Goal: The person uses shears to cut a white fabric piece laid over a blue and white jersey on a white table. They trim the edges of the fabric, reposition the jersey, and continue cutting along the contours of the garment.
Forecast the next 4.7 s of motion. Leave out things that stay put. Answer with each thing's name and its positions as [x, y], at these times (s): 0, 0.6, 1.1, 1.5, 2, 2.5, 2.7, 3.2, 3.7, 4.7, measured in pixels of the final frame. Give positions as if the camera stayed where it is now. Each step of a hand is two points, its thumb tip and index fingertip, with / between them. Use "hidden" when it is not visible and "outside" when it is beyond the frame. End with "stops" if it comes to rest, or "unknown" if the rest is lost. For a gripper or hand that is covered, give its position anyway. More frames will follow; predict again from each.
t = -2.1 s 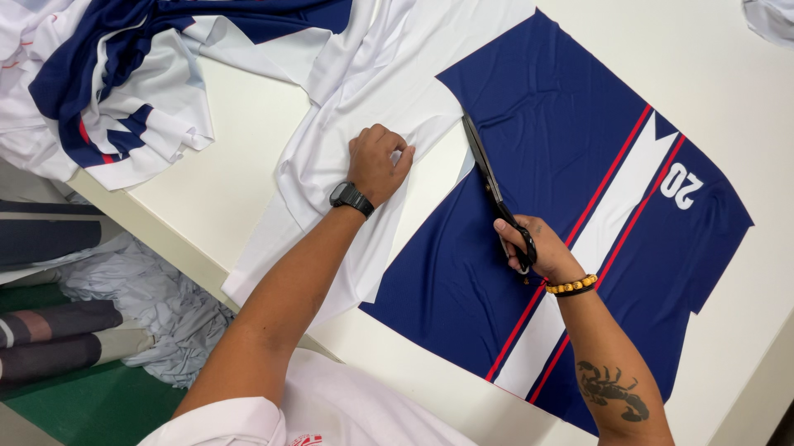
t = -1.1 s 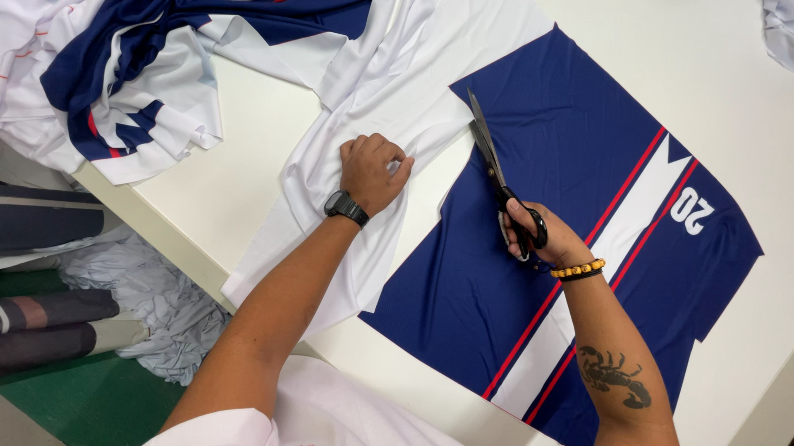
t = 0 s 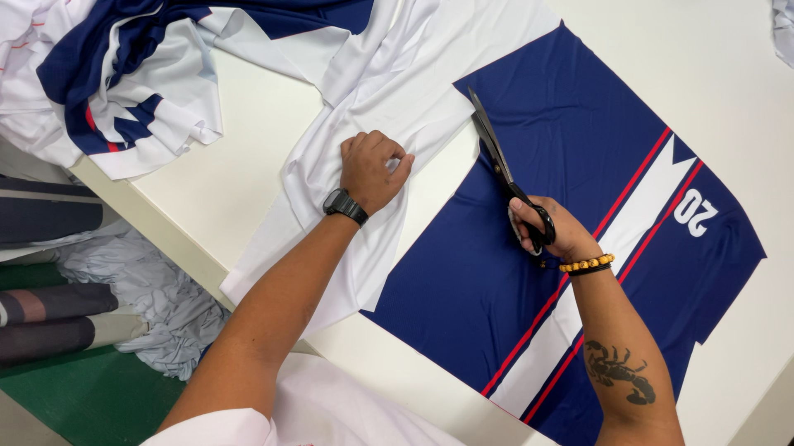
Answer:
black tailor's shears: [512, 188] [521, 187] [534, 174] [542, 173] [542, 171] [530, 151] [523, 147] [527, 143] [531, 143] [544, 150]
white fabric offcut: [375, 139] [373, 140] [368, 137] [368, 139] [366, 137] [364, 138] [362, 138] [362, 142] [363, 145] [357, 111]
left hand: [410, 158]/[401, 163] [405, 155]/[396, 162] [403, 155]/[395, 162] [402, 158]/[394, 164] [402, 158]/[392, 166] [400, 163]/[389, 170] [400, 163]/[390, 170] [398, 165]/[387, 172] [397, 170]/[387, 176] [365, 114]/[359, 122]
right hand: [512, 197]/[518, 223] [520, 199]/[534, 222] [535, 191]/[556, 211] [547, 187]/[568, 208] [545, 187]/[568, 205] [542, 156]/[548, 182] [536, 153]/[543, 178] [537, 154]/[555, 173] [543, 158]/[567, 171] [565, 185]/[569, 191]

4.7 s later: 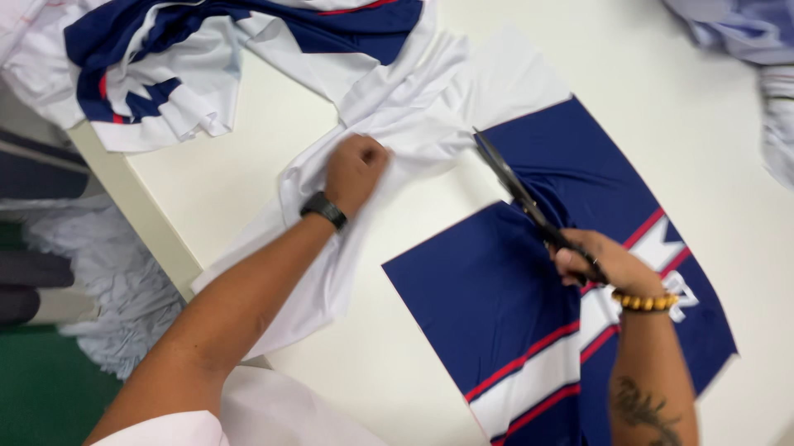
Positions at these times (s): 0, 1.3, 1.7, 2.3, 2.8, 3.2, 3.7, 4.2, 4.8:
black tailor's shears: [540, 221] outside outside [229, 416] [252, 401] [259, 400] [262, 407] [280, 380] [285, 374]
white fabric offcut: [378, 142] [253, 286] [260, 286] [292, 267] stops
left hand: [385, 148]/[378, 153] [189, 364]/[240, 335] [271, 267]/[306, 230] [277, 339]/[294, 322] [275, 339]/[290, 325] [278, 337]/[292, 322] [275, 337]/[288, 321] stops
right hand: [553, 257]/[554, 261] outside outside [191, 441]/[182, 443] [221, 420]/[207, 431] [229, 416]/[216, 434] [229, 420]/[219, 444] [259, 400]/[242, 414] [262, 390]/[247, 413]

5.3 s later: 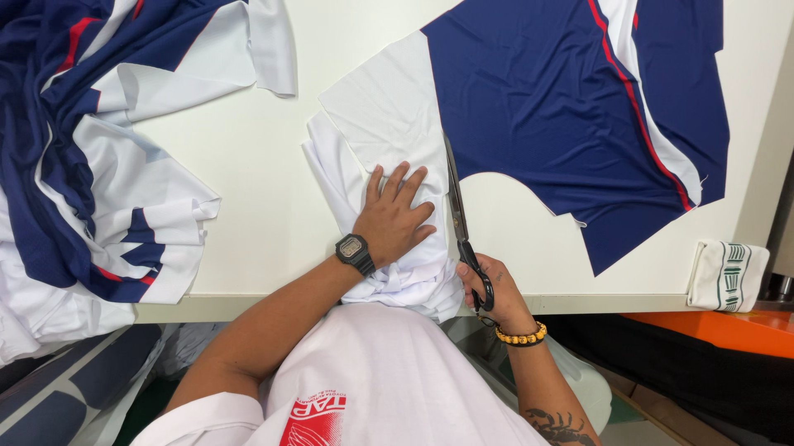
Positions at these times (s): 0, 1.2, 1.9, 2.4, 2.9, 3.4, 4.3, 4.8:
black tailor's shears: [464, 243] [459, 208] [460, 198] [456, 179] [454, 180] [453, 170] [448, 148] [447, 147]
left hand: [430, 231]/[425, 211] [429, 231]/[425, 211] [428, 230]/[423, 211] [427, 229]/[423, 210] [427, 229]/[421, 211] [410, 121]/[380, 69] [401, 123]/[373, 66] [399, 120]/[371, 64]
right hand: [458, 262]/[462, 279] [466, 224]/[456, 244] [467, 213]/[458, 235] [464, 193]/[456, 217] [454, 193]/[457, 218] [461, 180]/[454, 207] [453, 158]/[451, 186] [446, 158]/[452, 184]

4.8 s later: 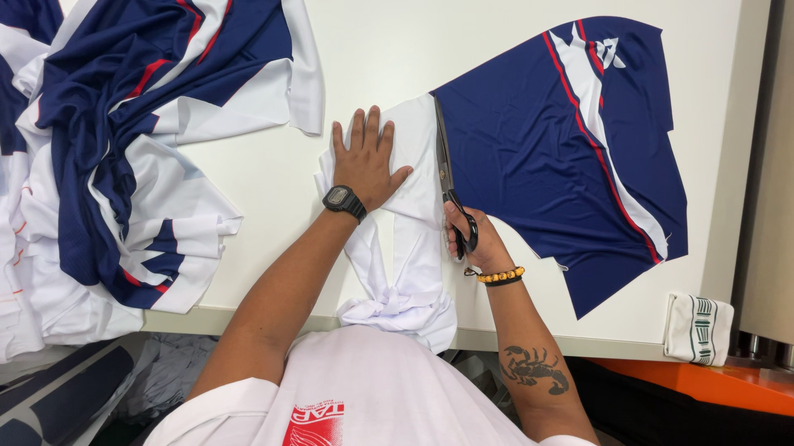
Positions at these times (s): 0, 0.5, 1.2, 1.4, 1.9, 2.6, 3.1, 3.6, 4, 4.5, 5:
black tailor's shears: [449, 193] [448, 192] [474, 178] [489, 181] [502, 175] [508, 171] [511, 169] [515, 152] [546, 162] [428, 242] [581, 254]
navy jersey panel with number 20: [571, 164] [571, 164] [571, 164] [571, 164] [571, 164] [571, 164] [571, 164] [571, 164] [605, 164] [493, 240] [432, 252]
white fabric offcut: [399, 217] [398, 216] [402, 226] [402, 235] [405, 245] [402, 244] [402, 245] [398, 260] hidden hidden hidden
left hand: [408, 169]/[388, 122] [408, 168]/[388, 121] [410, 175]/[389, 130] [411, 183]/[393, 137] [414, 190]/[395, 143] [412, 192]/[395, 146] [412, 190]/[393, 142] [400, 302]/[407, 286] [317, 271]/[311, 254] [376, 251]/[371, 220] [415, 286]/[426, 279]
right hand: [448, 202]/[451, 226] [449, 201]/[450, 225] [476, 186]/[479, 211] [497, 189]/[499, 212] [512, 186]/[518, 204] [517, 184]/[532, 196] [521, 184]/[531, 191] [493, 191]/[502, 190] [529, 195]/[557, 190] [419, 298]/[418, 272] [545, 259]/[542, 260]

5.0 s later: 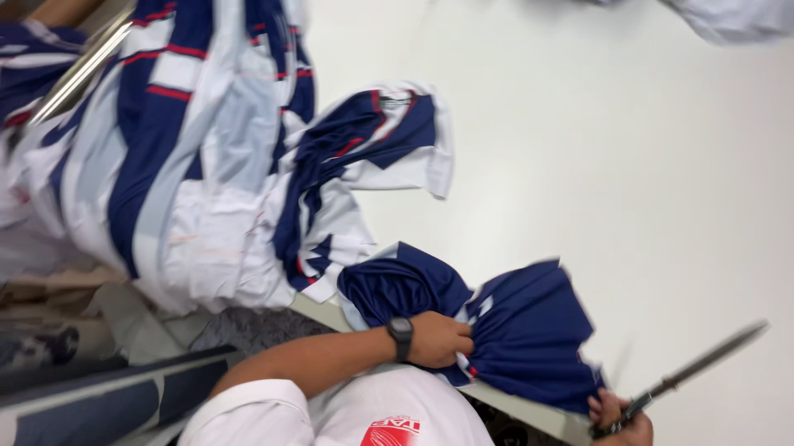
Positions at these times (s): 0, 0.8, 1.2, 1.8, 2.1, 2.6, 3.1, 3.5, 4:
black tailor's shears: [658, 390] [565, 330] [599, 359] outside outside outside [746, 253] [747, 316] [747, 377]
navy jersey panel with number 20: [478, 325] [227, 152] stops
navy jersey panel with logo and white border: [354, 167] [365, 167] [414, 288] [527, 353] [632, 207] [587, 256] [483, 313] [580, 90] [593, 221]
left hand: [456, 357]/[469, 354] [406, 188]/[403, 183] [543, 341]/[540, 339] [417, 294]/[432, 285] [429, 113]/[441, 92] [400, 317]/[429, 300] [410, 238]/[430, 226] [367, 119]/[394, 97] [422, 295]/[442, 272]
right hand: [611, 386]/[610, 391] [531, 354]/[539, 355] [549, 366]/[566, 359] outside outside outside [698, 277]/[717, 288] outside [683, 391]/[709, 404]

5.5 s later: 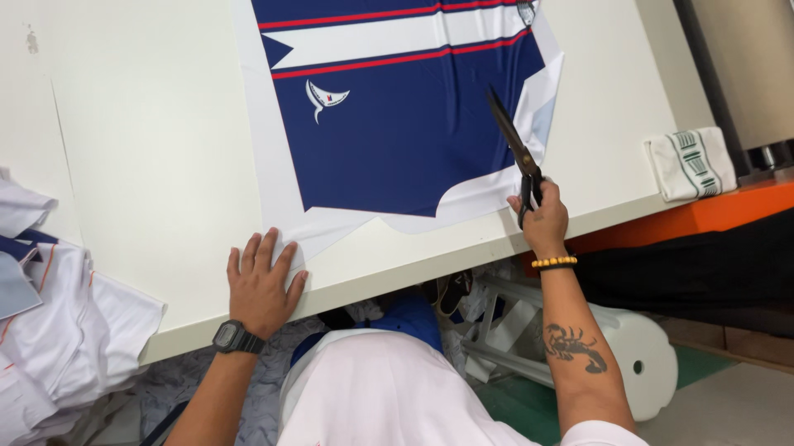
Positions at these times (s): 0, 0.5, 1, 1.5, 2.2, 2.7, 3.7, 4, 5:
black tailor's shears: [526, 164] [495, 264] [466, 325] [488, 339] [545, 257] [531, 257] [587, 212] [545, 265] [499, 258]
navy jersey panel with logo and white border: [403, 81] [414, 89] [397, 137] [394, 117] [425, 103] [440, 87] [435, 75] [440, 63] [439, 116]
left hand: [301, 272]/[292, 243] [313, 273]/[304, 252] [299, 262]/[282, 236] [295, 148]/[261, 111] [478, 268]/[456, 233] [487, 260]/[468, 230] [292, 99]/[259, 80] [303, 80]/[273, 52] [423, 250]/[411, 237]
right hand: [508, 196]/[538, 183] [476, 296]/[479, 286] [464, 367]/[456, 355] [493, 389]/[484, 371] [572, 284]/[546, 277] [562, 279]/[544, 274] [585, 249]/[580, 234] [576, 291]/[559, 287] [528, 278]/[526, 276]

